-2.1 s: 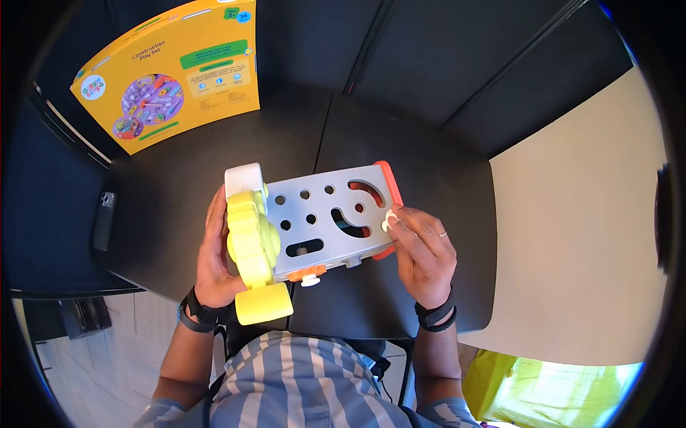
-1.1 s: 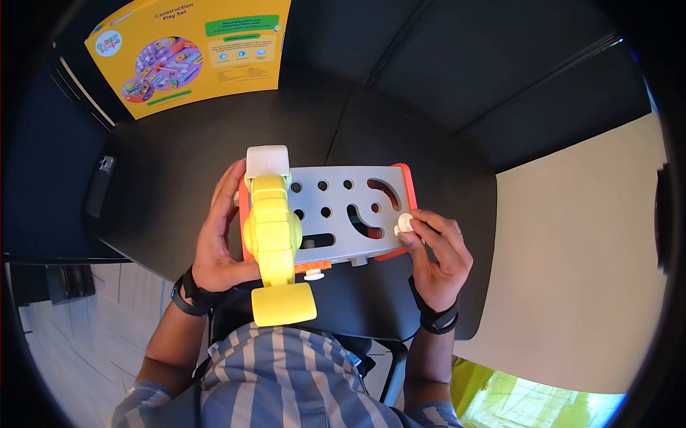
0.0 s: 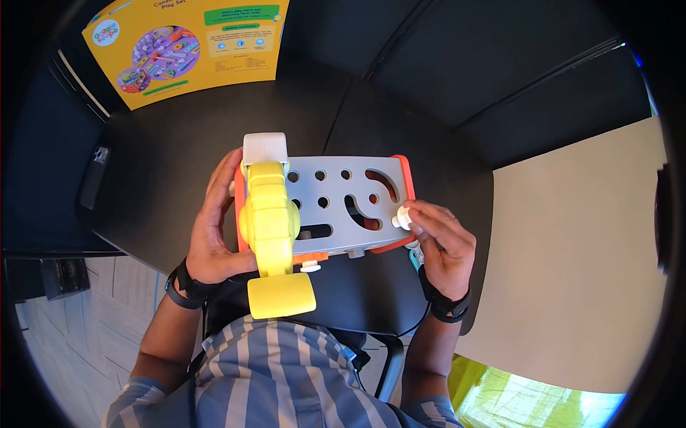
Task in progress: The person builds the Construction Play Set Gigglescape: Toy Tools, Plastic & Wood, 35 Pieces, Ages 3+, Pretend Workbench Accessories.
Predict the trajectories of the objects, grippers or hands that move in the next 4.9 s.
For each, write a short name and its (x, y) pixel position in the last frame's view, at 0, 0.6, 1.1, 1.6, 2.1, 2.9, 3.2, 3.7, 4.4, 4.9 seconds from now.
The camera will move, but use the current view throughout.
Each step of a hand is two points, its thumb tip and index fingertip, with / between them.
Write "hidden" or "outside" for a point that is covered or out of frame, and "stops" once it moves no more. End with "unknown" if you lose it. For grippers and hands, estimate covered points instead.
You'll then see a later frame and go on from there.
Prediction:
right hand: (414, 225)/(408, 210) (413, 230)/(407, 218) (409, 232)/(413, 224) (407, 230)/(412, 226) (409, 230)/(416, 223) (405, 233)/(412, 226) (399, 237)/(410, 228) (417, 233)/(414, 221) (385, 259)/(411, 230) (410, 234)/(409, 224)

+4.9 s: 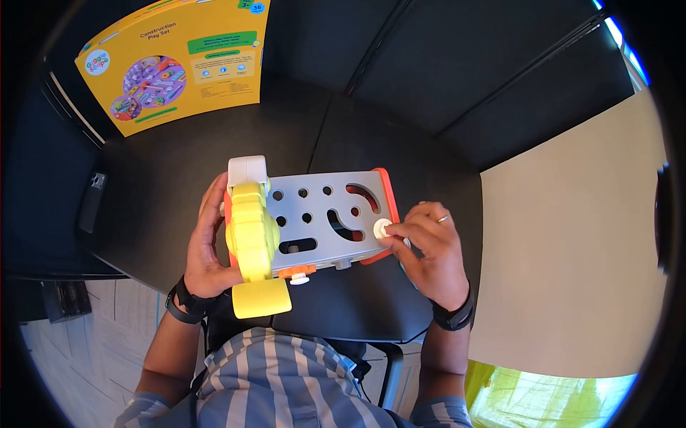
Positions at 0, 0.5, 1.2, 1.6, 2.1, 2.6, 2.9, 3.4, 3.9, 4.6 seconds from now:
white toy bolt: (383, 229) (382, 228) (384, 230) (387, 240) (383, 240) (381, 239) (379, 238) (369, 238) (366, 237) (386, 258)
white toy wrench: (409, 254) (409, 254) (409, 254) (409, 254) (409, 254) (409, 254) (409, 254) (409, 254) (430, 243) (409, 245)
left hand: (257, 271)/(229, 184) (257, 269)/(229, 183) (253, 271)/(230, 182) (256, 275)/(233, 189) (267, 271)/(241, 195) (261, 263)/(243, 221) (260, 261)/(241, 216) (249, 266)/(236, 217) (243, 267)/(233, 216) unknown
right hand: (391, 241)/(390, 232) (387, 236)/(391, 228) (384, 242)/(390, 223) (417, 239)/(420, 226) (421, 248)/(430, 236) (378, 252)/(395, 227) (390, 250)/(414, 217) (442, 248)/(451, 235) (430, 253)/(433, 247) (407, 235)/(403, 228)

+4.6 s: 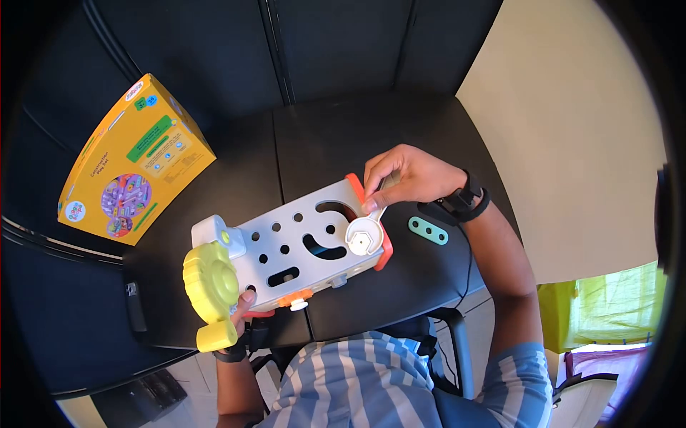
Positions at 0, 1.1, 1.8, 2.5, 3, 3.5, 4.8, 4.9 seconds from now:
grey toy workbench with yellow saw: hidden hidden (281, 257) (277, 251) (278, 252) (278, 249) (296, 237) (296, 235)
white toy bolt: (361, 241) (365, 255) (364, 254) (360, 242) (360, 242) (359, 239) (363, 216) (358, 218)
white toy wrench: (374, 218) (389, 238) (388, 240) (383, 222) (384, 227) (384, 223) (444, 201) (444, 201)
teal three-hole strip: (428, 230) hidden hidden hidden hidden hidden (424, 234) (392, 256)
right hand: (370, 209)/(365, 203) (369, 287)/(358, 231) (369, 277)/(364, 227) (362, 263)/(354, 221) (358, 262)/(356, 222) (361, 264)/(356, 219) (426, 243)/(432, 224) (396, 267)/(403, 242)

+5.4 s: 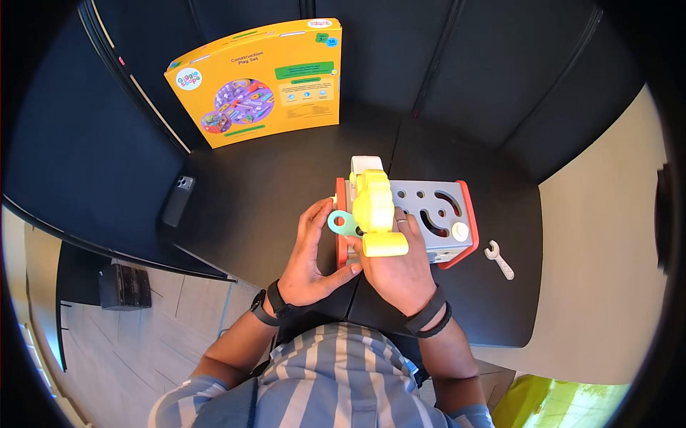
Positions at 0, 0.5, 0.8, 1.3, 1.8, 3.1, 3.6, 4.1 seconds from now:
teal three-hole strip: (344, 224) (355, 226) (354, 225) (347, 222) (350, 223) (360, 223) stops
left hand: (358, 268)/(334, 202) (334, 218)/(323, 193) (343, 219)/(332, 194) (344, 221)/(340, 211) (343, 216)/(335, 209) stops
right hand: (353, 240)/(363, 221) (372, 279)/(389, 255) (368, 287)/(387, 264) (363, 298)/(378, 289) (357, 353)/(401, 368) (376, 318)/(402, 333) (359, 290)/(373, 273) (344, 395)/(406, 377)

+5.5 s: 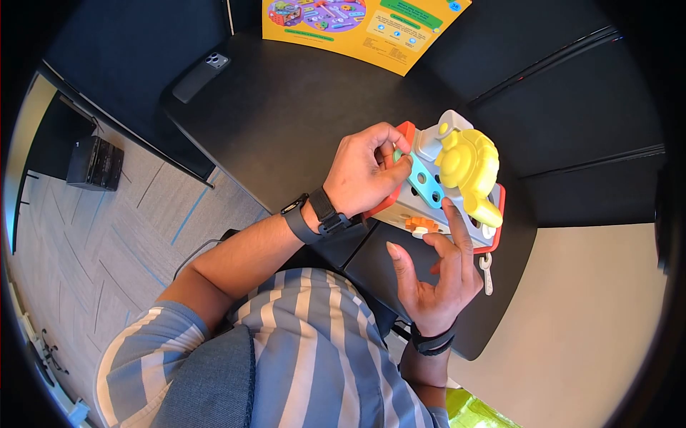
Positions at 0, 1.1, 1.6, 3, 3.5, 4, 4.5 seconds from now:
teal three-hole strip: (422, 179) (423, 179) (421, 179) (422, 178) (421, 181) (422, 289) (486, 289)
left hand: (408, 161)/(404, 154) (408, 159)/(403, 154) (408, 160)/(403, 156) (407, 161)/(403, 155) (404, 163)/(399, 154) (386, 288)/(392, 256) (388, 245)/(381, 193)
right hand: (389, 246)/(428, 241) (399, 273)/(432, 292) (398, 247)/(435, 253) (402, 245)/(441, 251) (406, 266)/(436, 272) (404, 300)/(430, 280) (472, 295)/(482, 288)

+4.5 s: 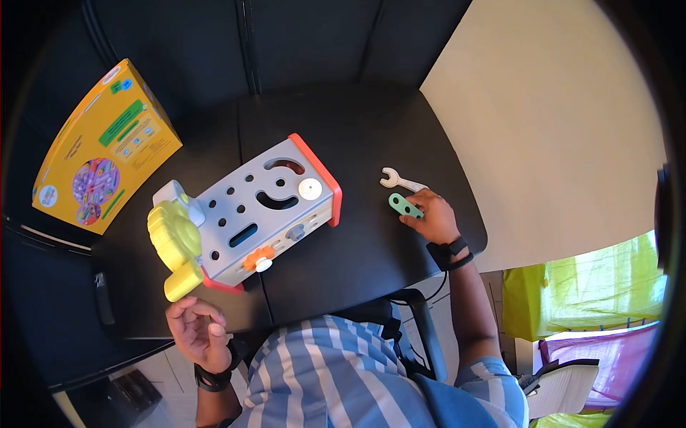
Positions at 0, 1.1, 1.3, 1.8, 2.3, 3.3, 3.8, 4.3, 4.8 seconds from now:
white toy bolt: (310, 189) (310, 190) (312, 189) (314, 193) (310, 189) (312, 189) (310, 188) (316, 191) (322, 206)
white toy wrench: (402, 182) (402, 182) (402, 182) (402, 182) (407, 172) (387, 187) (339, 201) (331, 187) (323, 188)
left hand: (218, 325)/(188, 296) (180, 239)/(183, 232) (185, 239)/(192, 235) (194, 250)/(196, 236) (192, 246)/(187, 233) (185, 267)/(158, 233) (227, 277)/(182, 209) (223, 262)/(200, 234) (221, 261)/(179, 194)
right hand: (404, 220)/(408, 203) (311, 193)/(314, 158) (352, 176)/(353, 149) (414, 179)/(422, 168) (409, 178)/(413, 176) (416, 195)/(401, 188) (361, 204)/(352, 200) (351, 184)/(333, 172) (323, 199)/(309, 171)

